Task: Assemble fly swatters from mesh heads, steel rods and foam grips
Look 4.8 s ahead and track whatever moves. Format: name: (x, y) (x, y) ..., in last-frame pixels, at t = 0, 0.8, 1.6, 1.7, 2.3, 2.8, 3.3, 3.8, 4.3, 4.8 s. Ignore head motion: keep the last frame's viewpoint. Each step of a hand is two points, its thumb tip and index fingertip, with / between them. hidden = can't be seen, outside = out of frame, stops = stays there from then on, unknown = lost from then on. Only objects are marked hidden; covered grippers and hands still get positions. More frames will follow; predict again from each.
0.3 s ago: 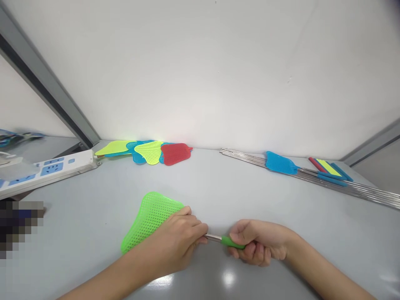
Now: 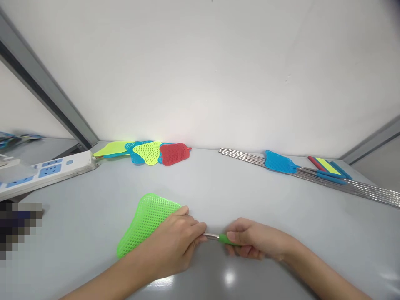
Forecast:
green fly swatter with steel shaft and green grip: (184, 229) (184, 230) (184, 231) (184, 231) (187, 221) (186, 218) (186, 215) (187, 216) stops
left hand: (202, 234)/(195, 249) (205, 233)/(194, 248) (207, 233)/(194, 248) (207, 233)/(194, 248) (207, 229)/(203, 238) (208, 228)/(212, 227) (206, 222)/(210, 220) stops
right hand: (227, 236)/(235, 256) (225, 234)/(231, 255) (224, 235)/(231, 256) (224, 235)/(231, 256) (227, 230)/(229, 248) (233, 236)/(227, 237) (236, 215)/(229, 215) stops

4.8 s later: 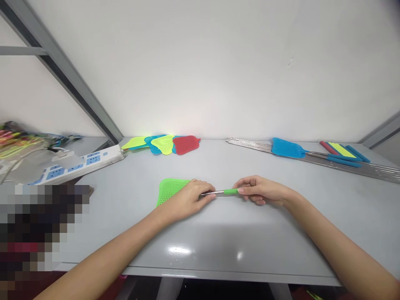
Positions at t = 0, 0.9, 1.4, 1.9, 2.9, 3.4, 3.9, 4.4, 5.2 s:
green fly swatter with steel shaft and green grip: (200, 195) (214, 188) (254, 169) (292, 142) (298, 148) (300, 151) stops
left hand: (216, 196)/(219, 197) (213, 190)/(217, 187) (212, 190)/(216, 177) (212, 191)/(216, 181) (212, 192)/(217, 183) (212, 192)/(217, 184) (207, 186)/(213, 182) (187, 167)/(188, 161) (186, 162)/(187, 153)
right hand: (240, 191)/(234, 192) (257, 158)/(253, 165) (302, 143)/(298, 149) (350, 149)/(349, 151) unknown

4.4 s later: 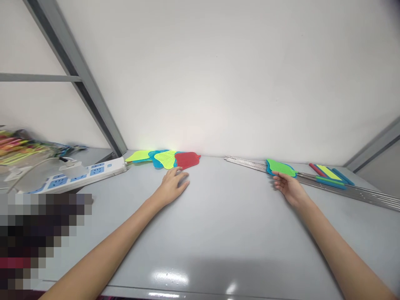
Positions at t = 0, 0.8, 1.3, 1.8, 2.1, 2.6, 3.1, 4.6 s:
red mesh swatter head: (187, 160) (187, 160) (184, 158) (181, 159) (180, 160) (186, 160) (192, 166) (200, 191)
left hand: (189, 181)/(189, 176) (187, 177)/(188, 168) (188, 177)/(185, 169) (188, 177)/(184, 168) (189, 179)/(184, 168) (193, 179)/(190, 165) (196, 182)/(199, 170) (184, 179)/(185, 187)
right hand: (279, 175)/(274, 173) (277, 175)/(272, 174) (275, 176)/(270, 174) (275, 176)/(270, 174) (274, 176)/(270, 175) (271, 175)/(268, 172) unknown

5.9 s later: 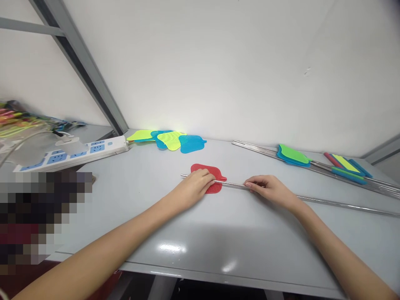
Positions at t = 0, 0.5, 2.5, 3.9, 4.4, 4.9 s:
telescopic steel rod: (281, 193) (275, 183) (269, 179) (264, 183) (261, 183) (259, 184)
left hand: (213, 182)/(216, 187) (206, 174)/(202, 184) (208, 170)/(195, 179) (209, 179)/(197, 185) stops
right hand: (249, 183)/(246, 191) (260, 175)/(258, 182) (386, 184)/(374, 179) (377, 188)/(376, 196) (372, 186)/(371, 194) (368, 185)/(368, 192)

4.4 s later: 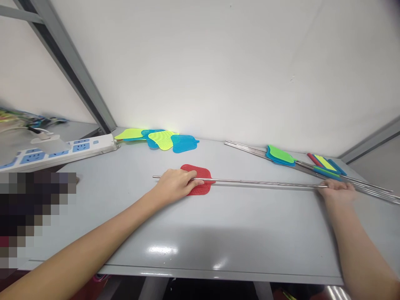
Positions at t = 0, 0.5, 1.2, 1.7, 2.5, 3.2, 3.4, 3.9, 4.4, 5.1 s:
telescopic steel rod: (251, 182) (249, 183) (247, 183) (245, 183) (241, 183) (239, 182) (238, 182) (236, 183) (235, 183) (232, 185)
left hand: (202, 181)/(189, 186) (201, 180)/(190, 186) (202, 181)/(190, 189) (204, 183)/(191, 191) (204, 182)/(191, 191) (203, 182)/(190, 191) (203, 182)/(190, 191) (205, 182)/(192, 192) (205, 183)/(192, 192) (208, 186)/(195, 194)
right hand: (347, 184)/(346, 190) (344, 182)/(343, 189) (336, 180)/(336, 187) (330, 179)/(331, 185) (320, 177)/(323, 183) (315, 176)/(318, 182) (315, 176)/(318, 182) (309, 176)/(313, 181) (308, 176)/(312, 182) (305, 176)/(309, 181)

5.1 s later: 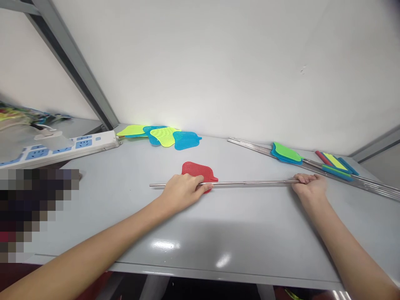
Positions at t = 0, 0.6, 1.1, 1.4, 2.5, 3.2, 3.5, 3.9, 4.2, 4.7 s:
telescopic steel rod: (236, 183) (242, 185) (255, 184) (257, 185) (254, 186) (251, 187) (250, 186) (249, 187) (249, 189) (245, 186)
left hand: (210, 184)/(197, 192) (213, 191)/(203, 197) (212, 188)/(203, 197) (212, 189)/(201, 199) (212, 192)/(200, 200) (213, 192)/(201, 204) (213, 191)/(200, 203) (214, 192)/(200, 204) (217, 197)/(203, 210) (215, 192)/(201, 206)
right hand: (312, 175)/(316, 181) (316, 171)/(322, 175) (340, 174)/(340, 177) (342, 174)/(347, 178) (337, 175)/(338, 183) (325, 174)/(325, 182) (325, 174)/(325, 181) (322, 174)/(321, 181) (311, 171)/(311, 180) (304, 170)/(306, 177)

